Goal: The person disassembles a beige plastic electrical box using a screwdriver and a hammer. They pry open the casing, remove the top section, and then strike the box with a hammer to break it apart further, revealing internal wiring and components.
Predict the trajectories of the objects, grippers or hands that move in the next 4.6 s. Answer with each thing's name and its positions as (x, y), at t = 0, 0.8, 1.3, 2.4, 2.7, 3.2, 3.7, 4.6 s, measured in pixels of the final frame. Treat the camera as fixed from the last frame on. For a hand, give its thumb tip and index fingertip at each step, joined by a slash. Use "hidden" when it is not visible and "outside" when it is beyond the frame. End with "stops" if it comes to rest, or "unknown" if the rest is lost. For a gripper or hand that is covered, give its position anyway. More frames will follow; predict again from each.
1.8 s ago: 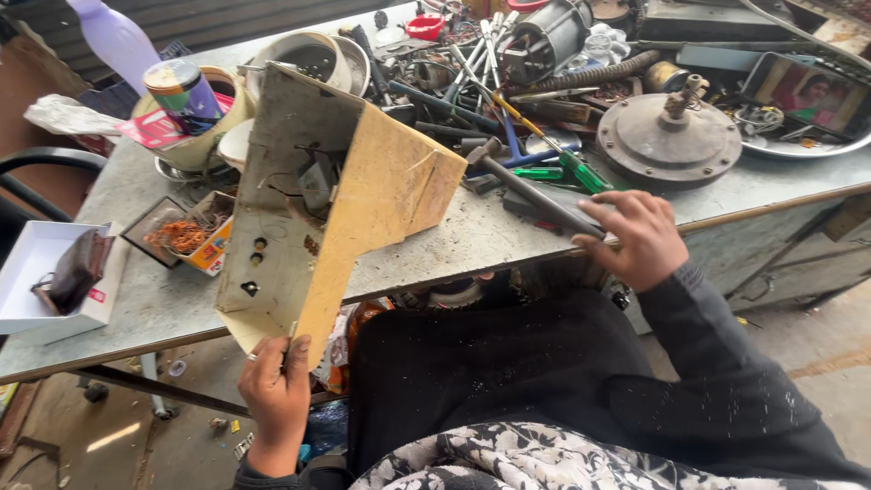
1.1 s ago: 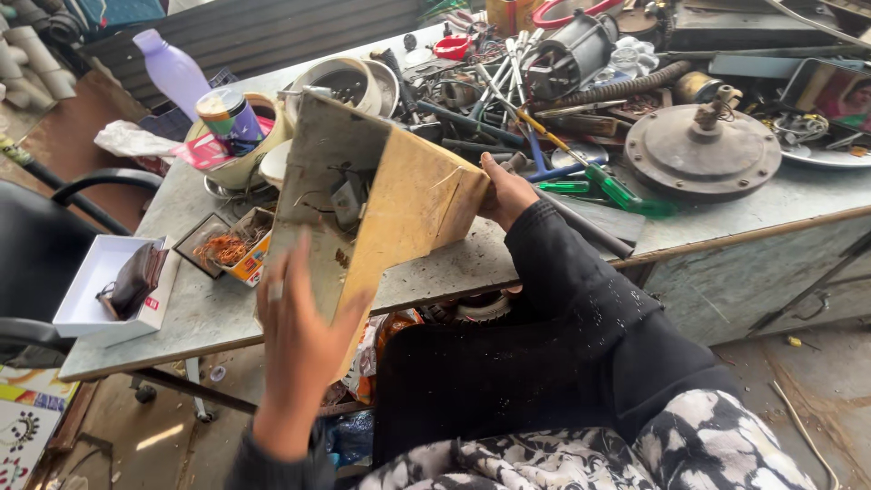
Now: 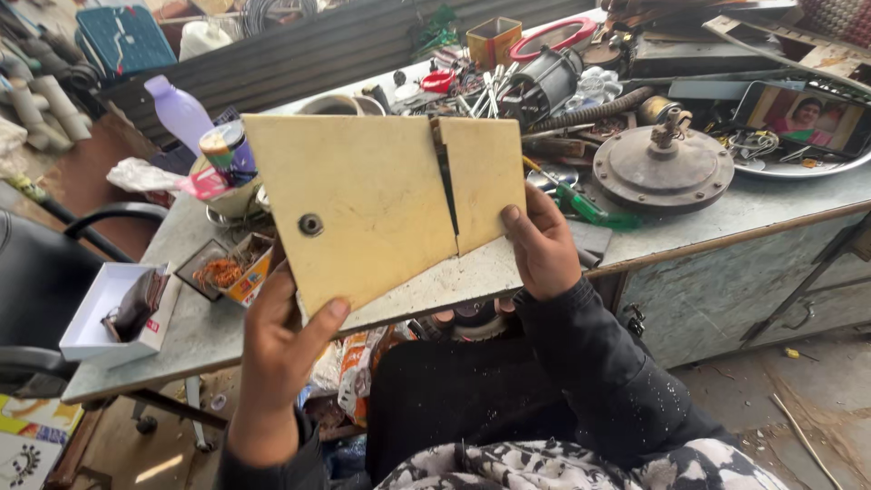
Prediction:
beige plastic electrical box: (384, 201) (387, 260) (374, 263) (353, 269) (357, 264) (348, 272) (333, 318) (367, 286)
left hand: (340, 302)/(336, 264) (374, 362)/(368, 345) (378, 291)/(319, 226) (406, 363)/(381, 265) (382, 341)/(350, 253) (270, 244)/(280, 233) (272, 332)/(261, 299) (416, 402)/(351, 349)
right hand: (513, 212)/(506, 182) (489, 271)/(506, 225) (389, 189)/(386, 171) (412, 216)/(413, 207) (409, 211)/(414, 204) (411, 220)/(409, 209) (408, 224)/(404, 218) (381, 222)/(383, 219)

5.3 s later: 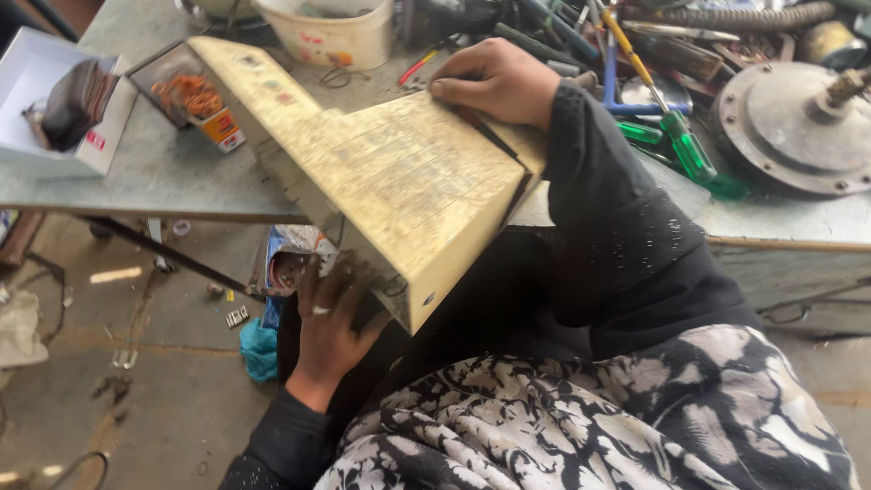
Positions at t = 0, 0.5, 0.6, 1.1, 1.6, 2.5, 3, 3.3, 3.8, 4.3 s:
beige plastic electrical box: (381, 184) (382, 184) (381, 190) (391, 173) (405, 168) (417, 157) (397, 159) (448, 156) (432, 173) (447, 169)
metal claw hammer: (585, 84) (585, 84) (585, 84) (585, 84) (598, 150) (550, 165) stops
long screwdriver with green handle and yellow shaft: (645, 78) (645, 78) (645, 78) (645, 78) (645, 78) (660, 97) (627, 295) (615, 326) (589, 318) (568, 299)
left hand: (388, 309)/(364, 279) (386, 310)/(387, 299) (401, 313)/(393, 298) (503, 242)/(483, 224) (393, 217)/(391, 205) (476, 250)/(505, 210) (445, 223)/(443, 208) (463, 239)/(472, 207) (428, 160)/(422, 82) (428, 158)/(430, 93)
right hand: (435, 90)/(435, 87) (569, 170)/(571, 150) (529, 203)/(547, 158) (582, 172)/(587, 143) (628, 217)/(641, 180) (678, 163)/(699, 129) (661, 382)/(636, 351) (646, 415)/(618, 417) (605, 399)/(597, 414) (574, 370)/(562, 384)

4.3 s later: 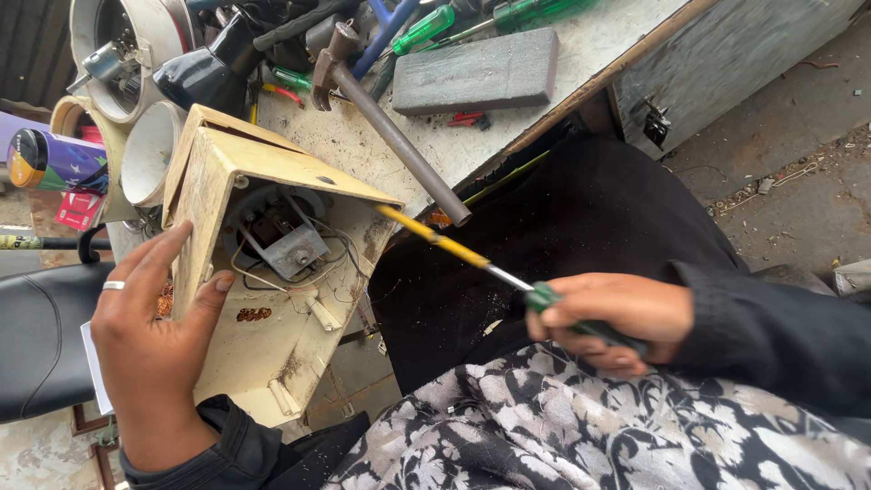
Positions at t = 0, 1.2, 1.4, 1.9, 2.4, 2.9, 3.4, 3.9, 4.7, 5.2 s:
beige plastic electrical box: (265, 259) (262, 254) (264, 253) (264, 253) (272, 241) (270, 261) (260, 267) (255, 231) (263, 207) (264, 206)
long screwdriver with green handle and yellow shaft: (483, 263) (424, 252) (420, 253) (401, 257) (383, 255) (400, 250) (398, 245) (410, 243) (407, 248) (405, 252)
left hand: (232, 276)/(178, 229) (226, 288)/(172, 261) (229, 283)/(175, 256) (182, 235)/(184, 193) (170, 149)/(182, 126) (195, 157)/(180, 125) (178, 161)/(174, 128) (179, 151)/(209, 111) (197, 144)/(230, 135) (198, 144)/(231, 135)
right hand: (552, 318)/(550, 337) (484, 288)/(470, 330) (479, 291)/(462, 329) (449, 291)/(428, 296) (432, 272)/(400, 282) (431, 298)/(427, 261) (449, 264)/(420, 286) (461, 257)/(435, 285) (461, 265)/(432, 293) (456, 271)/(429, 297)

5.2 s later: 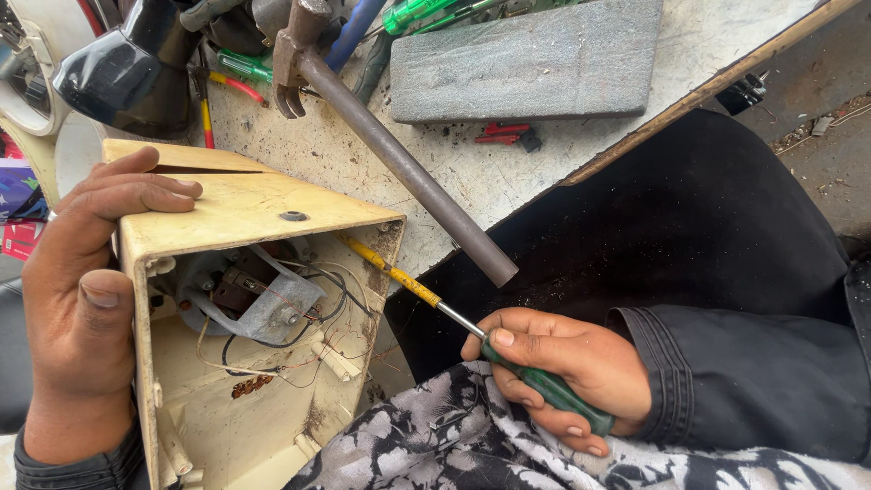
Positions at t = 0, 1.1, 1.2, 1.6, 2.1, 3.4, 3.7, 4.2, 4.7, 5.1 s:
beige plastic electrical box: (248, 320) (237, 317) (238, 320) (230, 330) (224, 352) (237, 347) (242, 323) (244, 314) (244, 324) (230, 324)
long screwdriver with green handle and yellow shaft: (438, 304) (416, 309) (417, 312) (424, 286) (420, 285) (424, 301) (424, 304) (426, 309) (424, 290) (418, 269)
left hand: (114, 287)/(179, 200) (110, 309)/(176, 211) (112, 310)/(175, 214) (136, 281)/(185, 201) (182, 269)/(194, 193) (100, 351)/(167, 215) (99, 333)/(163, 220) (104, 327)/(158, 221) (118, 341)/(171, 218) (122, 371)/(176, 217)
right hand: (506, 325)/(473, 357) (482, 328)/(434, 367) (479, 328)/(431, 365) (501, 344)/(457, 308) (471, 324)/(438, 273) (486, 330)/(441, 304) (476, 345)/(438, 312) (484, 354)/(442, 312) (477, 338)/(432, 292) (517, 359)/(418, 270)

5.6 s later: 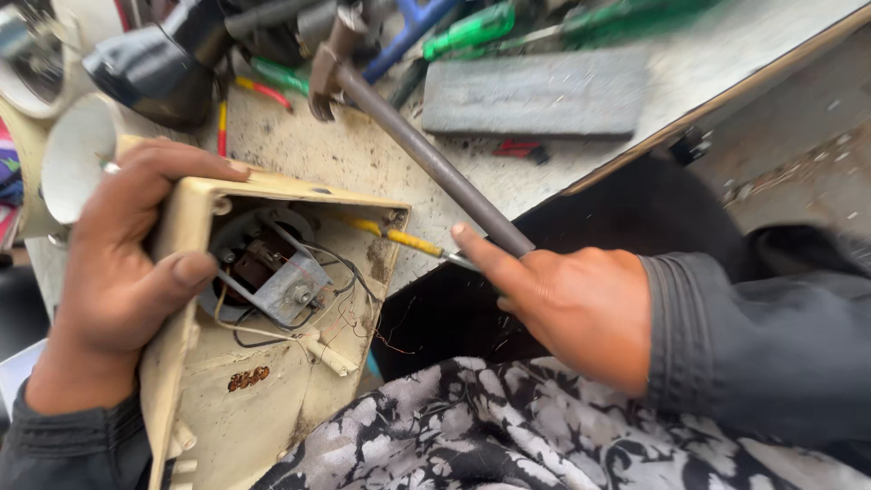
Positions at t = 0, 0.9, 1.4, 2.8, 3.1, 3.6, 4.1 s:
beige plastic electrical box: (259, 313) (256, 346) (251, 348) (252, 347) (246, 356) (252, 331) (244, 334)
long screwdriver with green handle and yellow shaft: (442, 253) (454, 309) (439, 312) (416, 312) (427, 304) (425, 286) (433, 266)
left hand: (208, 264)/(224, 179) (227, 307)/(244, 224) (221, 301)/(230, 228) (225, 298)/(231, 223) (210, 292)/(229, 225) (253, 255)/(231, 208) (240, 253)/(235, 208)
right hand: (531, 317)/(470, 228) (544, 383)/(484, 309) (508, 381)/(461, 309) (460, 381)/(431, 316) (499, 381)/(457, 321) (509, 332)/(458, 270) (480, 318)/(503, 287)

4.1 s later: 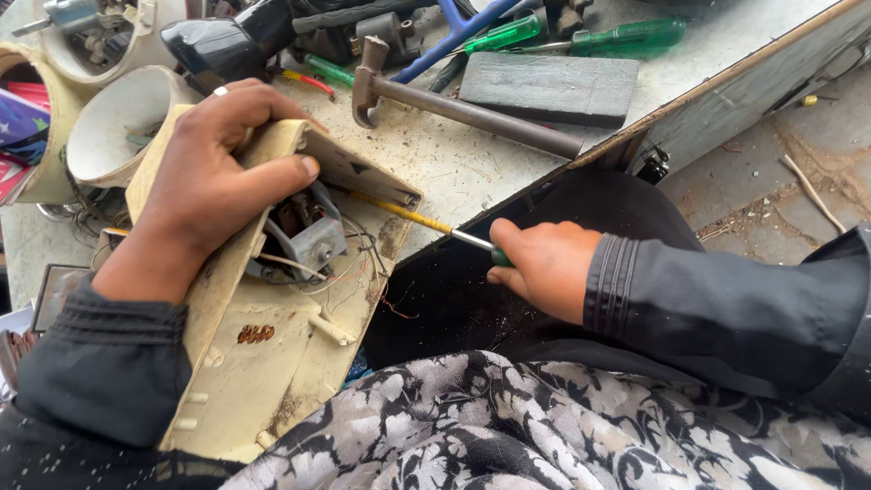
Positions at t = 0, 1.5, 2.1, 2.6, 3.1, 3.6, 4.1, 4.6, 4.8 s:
beige plastic electrical box: (272, 272) (267, 264) (267, 264) (267, 264) (268, 291) (254, 293) (264, 292) (256, 295) (250, 296)
long screwdriver with green handle and yellow shaft: (450, 231) (485, 258) (484, 227) (481, 226) (481, 224) (477, 241) (468, 239) (468, 240) (451, 238)
left hand: (304, 170)/(303, 135) (307, 346)/(266, 278) unknown
right hand: (491, 279)/(511, 254) (562, 323)/(533, 261) (562, 280)/(536, 240) (567, 279)/(527, 234) (565, 282)/(513, 232) (567, 301)/(500, 245) (544, 306)/(493, 250) (539, 302)/(492, 248) (517, 306)/(463, 243)

